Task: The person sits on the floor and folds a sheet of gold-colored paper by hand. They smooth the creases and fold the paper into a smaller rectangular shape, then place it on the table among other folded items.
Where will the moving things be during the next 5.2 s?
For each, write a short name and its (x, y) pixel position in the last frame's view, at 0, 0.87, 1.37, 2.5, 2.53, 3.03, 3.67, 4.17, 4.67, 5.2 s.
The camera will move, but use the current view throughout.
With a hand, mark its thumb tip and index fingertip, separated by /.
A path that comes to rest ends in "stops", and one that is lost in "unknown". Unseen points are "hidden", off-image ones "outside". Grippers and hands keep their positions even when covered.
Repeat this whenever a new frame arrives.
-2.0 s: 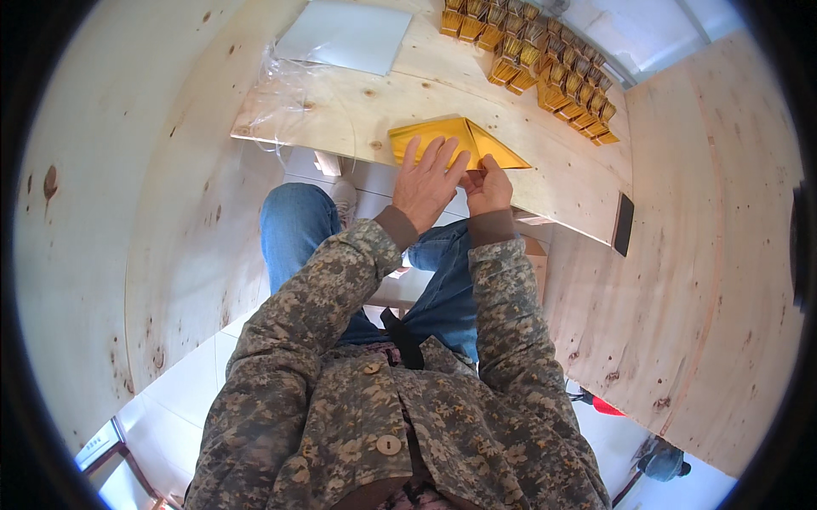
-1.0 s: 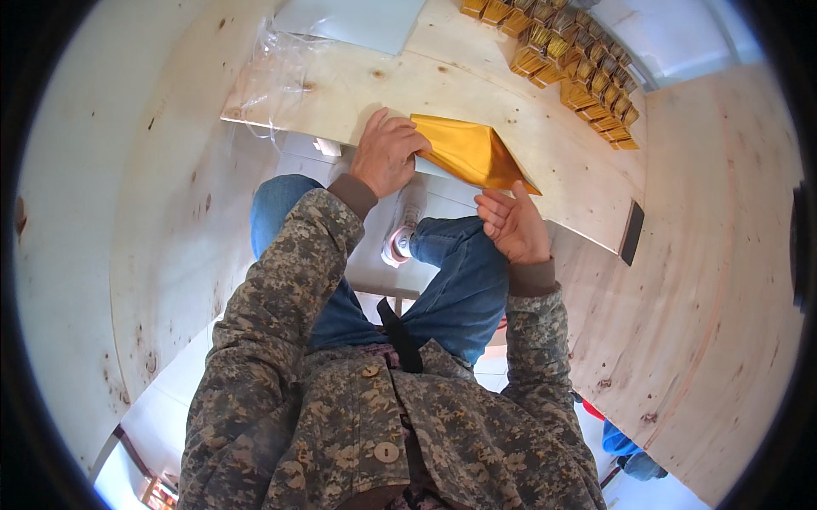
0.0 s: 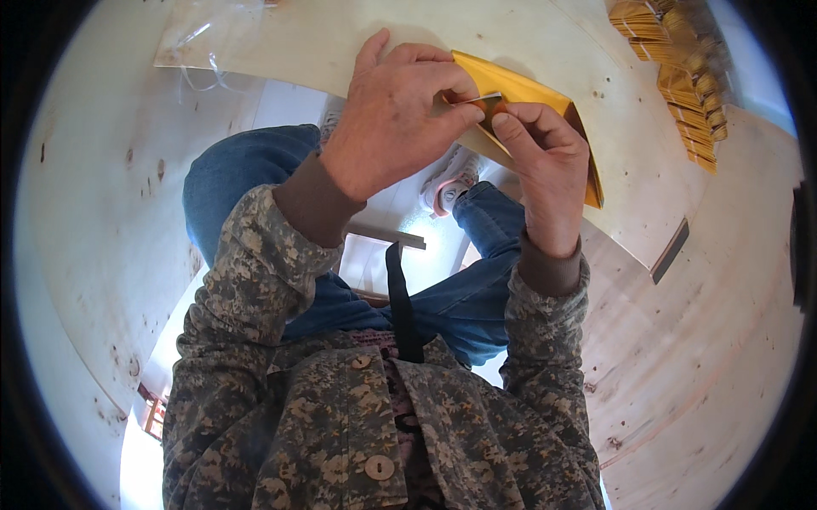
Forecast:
left hand: (465, 113)/(461, 100) (472, 104)/(468, 93) (481, 104)/(475, 72) (480, 173)/(493, 108) (480, 174)/(493, 108) (482, 181)/(492, 109) (487, 180)/(493, 113) stops
right hand: (496, 114)/(494, 111) (503, 107)/(501, 104) (509, 104)/(506, 103) (535, 103)/(541, 105) (534, 103)/(541, 105) (536, 104)/(539, 106) (541, 102)/(544, 102) stops

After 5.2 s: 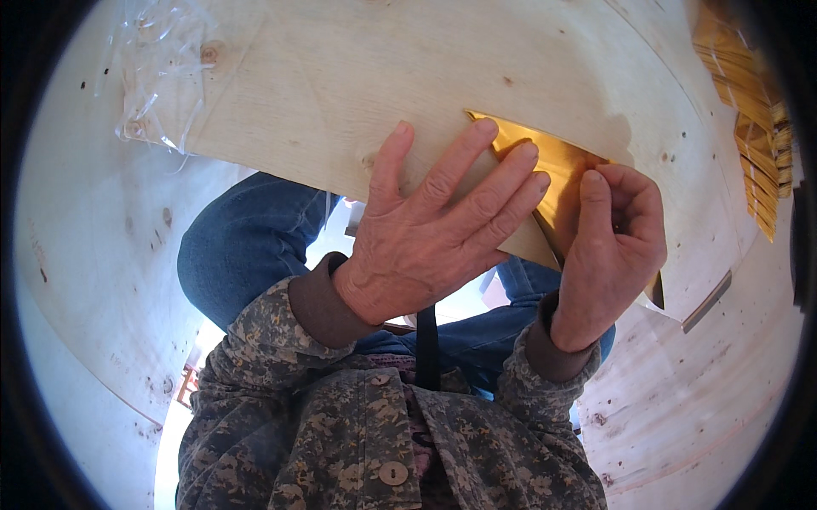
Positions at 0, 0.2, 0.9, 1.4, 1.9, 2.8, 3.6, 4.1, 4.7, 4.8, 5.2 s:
left hand: (508, 256)/(531, 181) (508, 255)/(530, 180) (498, 241)/(531, 180) (492, 232)/(525, 179) (488, 232)/(522, 180) (478, 223)/(519, 178) (476, 216)/(522, 180) (487, 218)/(528, 183) (482, 211)/(525, 179) stops

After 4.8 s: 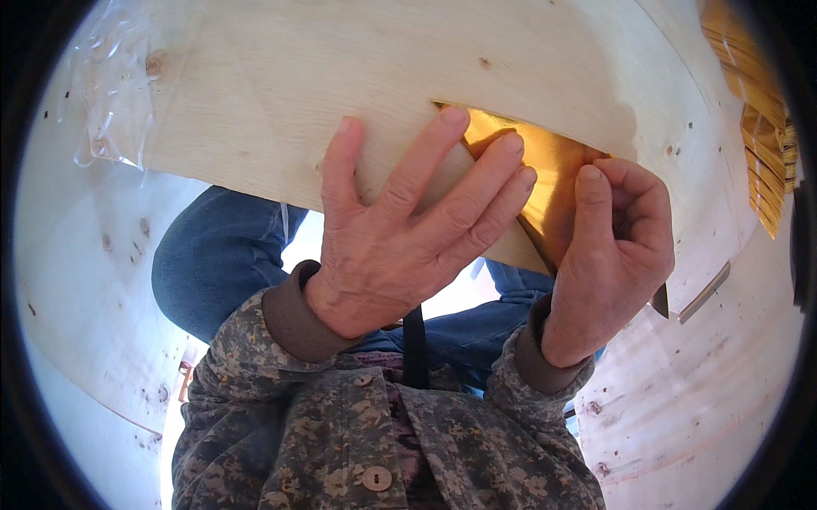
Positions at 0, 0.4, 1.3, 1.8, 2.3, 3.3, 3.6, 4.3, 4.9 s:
gold foil paper sheet: (554, 178) (553, 179) (558, 170) (604, 169) (596, 200) (598, 199) (590, 155) (588, 146) (588, 134)
left hand: (460, 209)/(508, 173) (456, 210)/(508, 173) (451, 176)/(519, 146) (458, 185)/(524, 140) (467, 149)/(515, 101) (473, 156)/(545, 133) (470, 151)/(523, 105) (461, 144)/(518, 102) (449, 141)/(521, 110)
right hand: (593, 167)/(596, 166) (594, 164)/(597, 164) (586, 138)/(593, 136) (523, 232)/(567, 202) (377, 199)/(511, 112) (423, 206)/(544, 172) (423, 209)/(538, 155) (414, 174)/(544, 142) (489, 192)/(559, 156)

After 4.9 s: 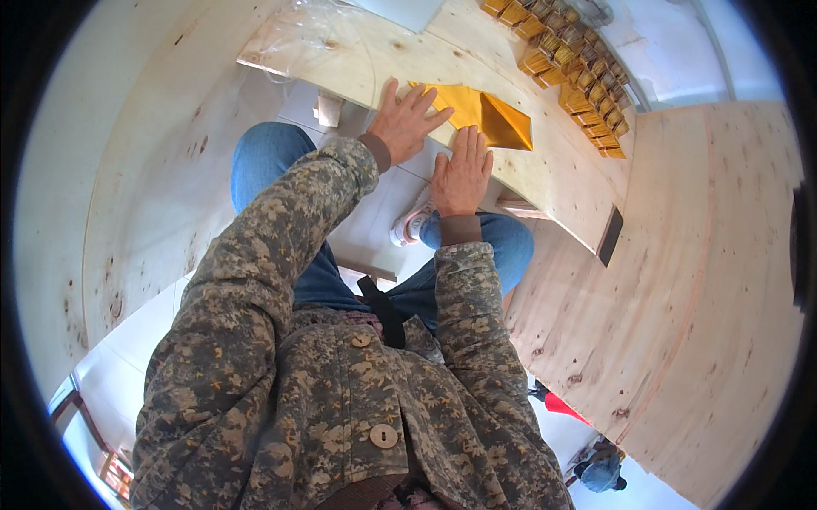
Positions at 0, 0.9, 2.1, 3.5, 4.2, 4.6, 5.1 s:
left hand: (418, 132)/(450, 109) (414, 137)/(426, 92) (427, 151)/(454, 125) (457, 128)/(453, 120) (478, 86)/(480, 76) (479, 100)/(482, 95) (479, 104)/(483, 98)
right hand: (439, 153)/(467, 127) (444, 166)/(465, 128) (444, 163)/(460, 129) (501, 143)/(512, 143) (502, 143)/(514, 143) (504, 128)/(513, 121) (510, 126)/(513, 120)

